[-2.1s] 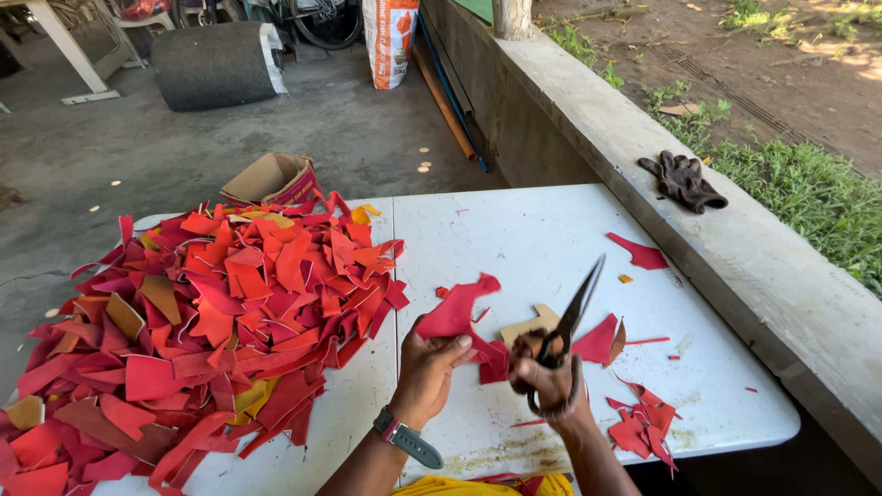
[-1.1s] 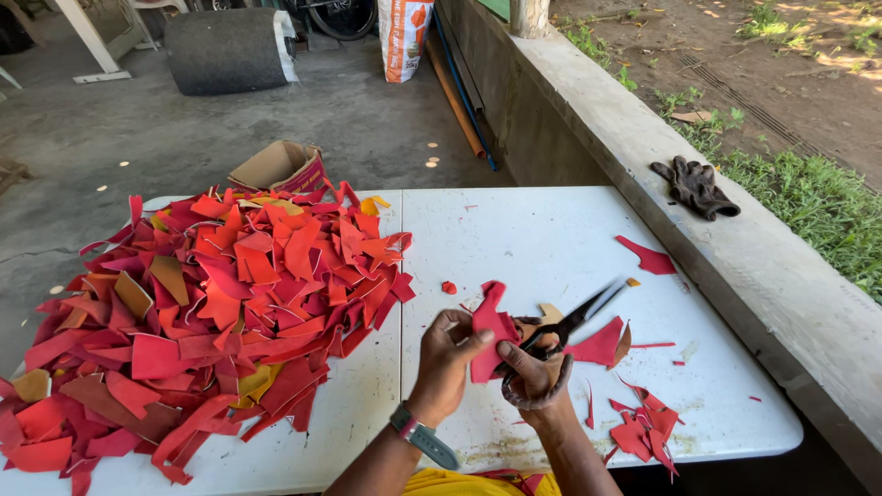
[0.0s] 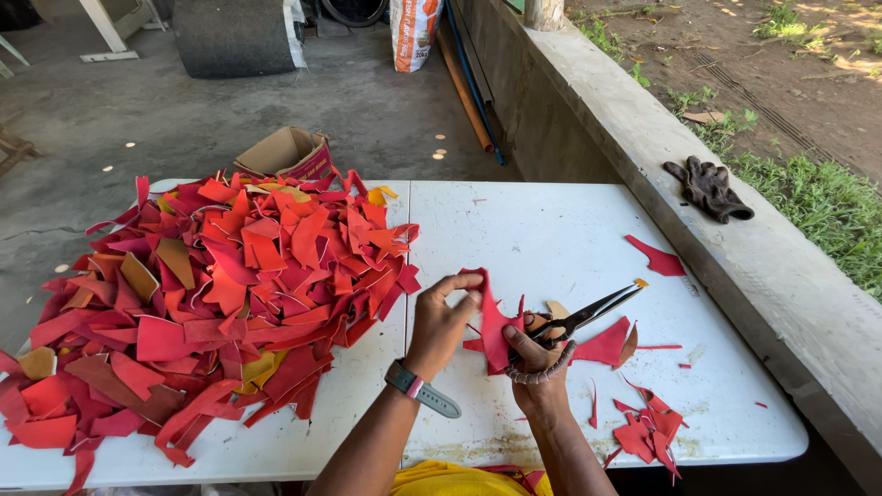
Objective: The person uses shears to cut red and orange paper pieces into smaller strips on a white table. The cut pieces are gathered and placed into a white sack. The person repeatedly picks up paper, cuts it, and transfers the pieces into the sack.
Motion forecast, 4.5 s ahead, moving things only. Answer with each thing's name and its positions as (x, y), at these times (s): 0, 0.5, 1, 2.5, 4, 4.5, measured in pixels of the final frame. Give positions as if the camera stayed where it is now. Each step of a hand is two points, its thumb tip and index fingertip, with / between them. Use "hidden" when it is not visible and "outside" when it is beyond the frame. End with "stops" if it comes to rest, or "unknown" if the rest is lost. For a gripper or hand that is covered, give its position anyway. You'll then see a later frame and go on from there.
large metal shears: (568, 324) (579, 319) (578, 299) (500, 346) (552, 323) (526, 337)
flared red piece: (495, 325) (501, 318) (486, 313) (463, 272) (474, 293) (453, 251)
left hand: (480, 297)/(482, 282) (484, 298)/(488, 279) (474, 288)/(477, 271) (462, 286)/(454, 221) (481, 321)/(479, 309) (466, 302)/(461, 251)
right hand: (512, 328)/(527, 317) (519, 322)/(536, 310) (527, 305)/(533, 296) (481, 368)/(489, 388) (497, 350)/(508, 339) (503, 353)/(502, 358)

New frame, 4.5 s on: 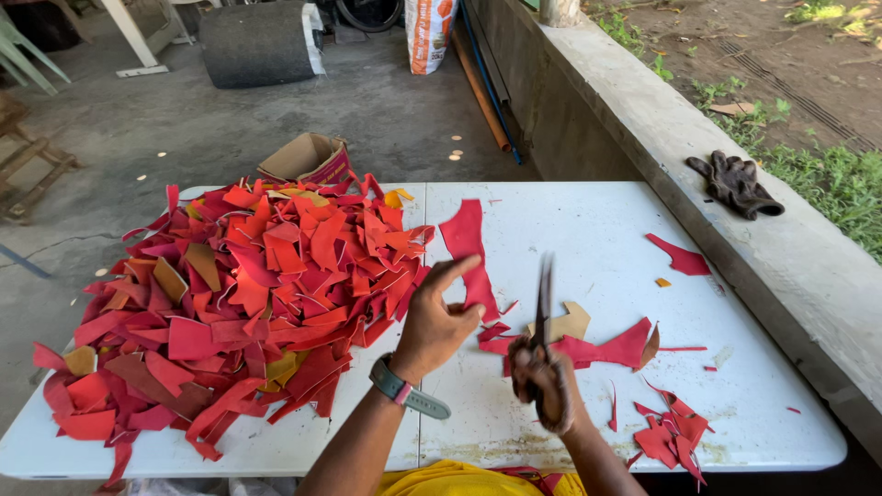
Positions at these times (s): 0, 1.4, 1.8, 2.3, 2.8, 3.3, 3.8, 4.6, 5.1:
large metal shears: (542, 342) (499, 361) (497, 362) (499, 361) (510, 365) (522, 363) (536, 365) (667, 376) (657, 371)
flared red piece: (469, 255) (472, 263) (469, 263) (477, 275) (489, 290) (504, 313) (521, 339) hidden hidden
left hand: (481, 306)/(476, 255) (482, 311)/(481, 266) (483, 305)/(477, 261) (490, 322)/(486, 281) (502, 338)/(499, 296) (510, 344)/(507, 297) (524, 369)/(528, 323) (323, 232)/(308, 210) (496, 338)/(503, 335)
right hand: (518, 358)/(517, 363) (485, 382)/(487, 384) (480, 380)/(480, 388) (484, 376)/(484, 384) (491, 369)/(494, 386) (506, 376)/(505, 385) (518, 377)/(501, 380) (641, 381)/(633, 393) (629, 377)/(627, 394)

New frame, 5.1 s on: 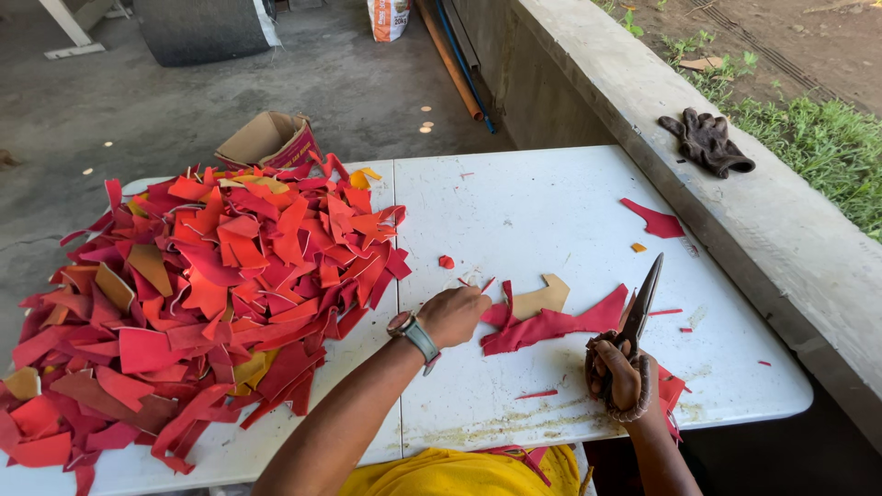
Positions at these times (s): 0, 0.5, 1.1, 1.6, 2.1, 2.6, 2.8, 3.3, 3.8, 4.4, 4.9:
large metal shears: (630, 335) (616, 335) (489, 346) (497, 338) (495, 350) (494, 358) (496, 359) (494, 348) (499, 350) (507, 345) (622, 328)
tapered red piece: (521, 329) (464, 281) (478, 272) (463, 291) (438, 281) (441, 303) (444, 300) (457, 314) (454, 315) (469, 330) hidden
left hand: (472, 314)/(479, 310) (458, 239)/(443, 209) (450, 268)/(428, 251) (462, 290)/(448, 285) (454, 270)/(456, 253) (468, 295)/(469, 266) (467, 294)/(469, 266) (481, 311)/(478, 269) (480, 315)/(474, 272) (492, 333)/(491, 292) (329, 227)/(312, 206)
right hand: (603, 343)/(602, 360) (589, 342)/(593, 366) (480, 378)/(478, 379) (480, 347)/(479, 367) (484, 382)/(483, 385) (485, 387)/(483, 384) (482, 376)/(482, 387) (483, 379)/(483, 383) (483, 365)/(486, 385) (489, 358)/(485, 375) (580, 335)/(584, 352)

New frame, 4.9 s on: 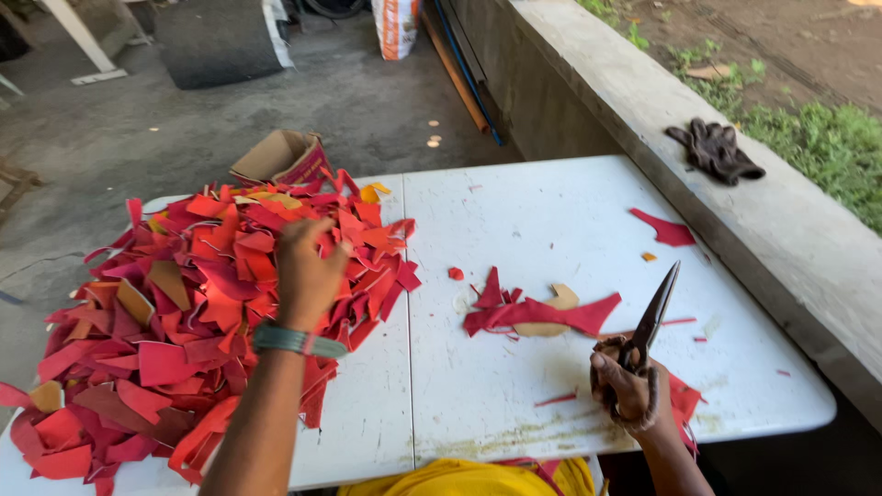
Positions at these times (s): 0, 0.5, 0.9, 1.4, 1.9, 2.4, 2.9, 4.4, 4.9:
large metal shears: (639, 344) (635, 352) (622, 363) (568, 371) (539, 355) (538, 356) (540, 351) (632, 334) (633, 347)
small triangular red piece: (491, 292) (517, 291) (552, 292) (565, 278) (543, 273) (536, 274) (538, 276) hidden hidden
left hand: (346, 244)/(331, 223) (521, 312)/(506, 303) (524, 311)/(515, 308) (528, 297)/(529, 270) (523, 286)/(522, 255) (519, 289)/(517, 256) (522, 294)/(522, 257) (328, 223)/(301, 185) (495, 379)/(495, 360)
right hand: (596, 351)/(601, 368) (598, 360)/(598, 367) (588, 378)/(595, 383) (560, 398)/(551, 393) (526, 382)/(523, 373) (524, 377)/(524, 376) (524, 370)/(528, 379) (605, 345)/(604, 365) (608, 348)/(609, 369)

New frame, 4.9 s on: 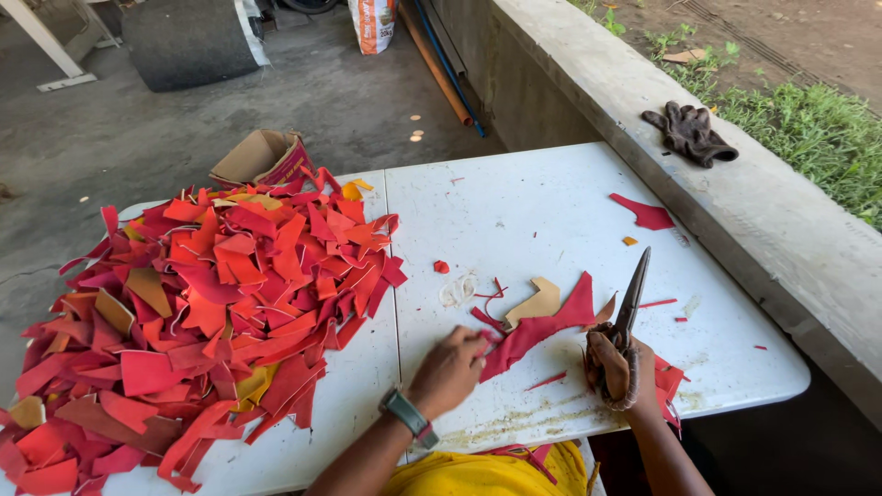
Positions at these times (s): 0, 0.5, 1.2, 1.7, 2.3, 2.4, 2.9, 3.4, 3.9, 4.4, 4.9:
large metal shears: (620, 332) (638, 317) (634, 307) (645, 304) (654, 306) (663, 307) (687, 298) (582, 361) (528, 336) (539, 344) (511, 345)
long curved red piece: (546, 327) (546, 327) (546, 327) (546, 327) (546, 327) (598, 365) (595, 381) (504, 285) (446, 337) (457, 302) (459, 292)
tan notched piece: (536, 303) (536, 303) (563, 306) (539, 285) (523, 291) stops
left hand: (486, 366)/(486, 348) (476, 297)/(463, 255) (538, 316)/(532, 309) (502, 291)/(502, 279) (564, 334)/(586, 322) (590, 323)/(606, 314) (567, 308)/(573, 301) (477, 273)/(487, 266) (468, 306)/(486, 296) (479, 299)/(492, 276) (490, 290)/(490, 260)
right hand: (596, 334)/(597, 353) (612, 324)/(614, 343) (610, 310)/(611, 326) (620, 305)/(621, 323) (629, 308)/(626, 328) (637, 305)/(630, 322) (654, 295)/(648, 306) (573, 397)/(567, 396) (523, 372)/(524, 365) (520, 358)/(530, 373) (498, 379)/(495, 377)

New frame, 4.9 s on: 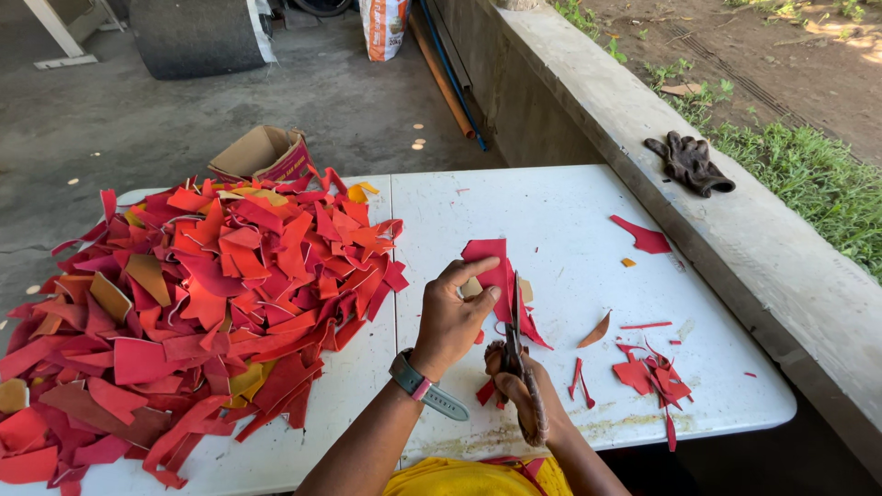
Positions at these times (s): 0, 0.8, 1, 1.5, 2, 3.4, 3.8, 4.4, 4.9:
large metal shears: (514, 344) (522, 346) (526, 348) (528, 347) (538, 349) (615, 338) (570, 306) (549, 285) (529, 332)
long curved red piece: (492, 273) (498, 294) (500, 297) (498, 301) (512, 322) hidden hidden hidden hidden
jagged red strip: (526, 322) (526, 322) (526, 322) (526, 322) (526, 322) (518, 263) (486, 278) (473, 308) (436, 267)
left hand: (496, 289)/(496, 260) (505, 313)/(505, 278) (506, 316)/(508, 283) (510, 320)/(512, 283) (523, 338)/(529, 302) (497, 271)/(489, 226) (484, 306)/(492, 261) (478, 322)/(492, 285) (460, 285)/(458, 243)
right hand: (501, 378)/(498, 377) (501, 375)/(499, 377) (504, 374)/(500, 376) (507, 361)/(509, 375) (515, 363)/(513, 369) (589, 343)/(589, 362) (522, 322)/(533, 329) (502, 321)/(518, 316) (504, 349)/(506, 358)

